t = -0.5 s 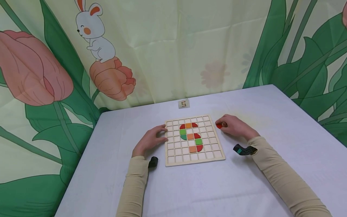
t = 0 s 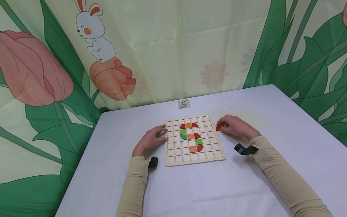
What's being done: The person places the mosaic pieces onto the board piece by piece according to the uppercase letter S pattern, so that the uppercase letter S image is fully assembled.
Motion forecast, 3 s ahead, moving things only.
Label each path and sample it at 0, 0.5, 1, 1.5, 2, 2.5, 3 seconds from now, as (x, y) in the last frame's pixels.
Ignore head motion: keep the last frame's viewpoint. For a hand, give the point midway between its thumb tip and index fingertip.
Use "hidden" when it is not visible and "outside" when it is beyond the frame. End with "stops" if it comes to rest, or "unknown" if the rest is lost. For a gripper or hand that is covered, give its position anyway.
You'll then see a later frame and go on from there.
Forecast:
red quarter-circle mosaic piece: (219, 128) (219, 129) (218, 128) (203, 132) (187, 148) (185, 150) hidden
right hand: (221, 128) (222, 130) (221, 129) (204, 135) (188, 151) (187, 152) unknown

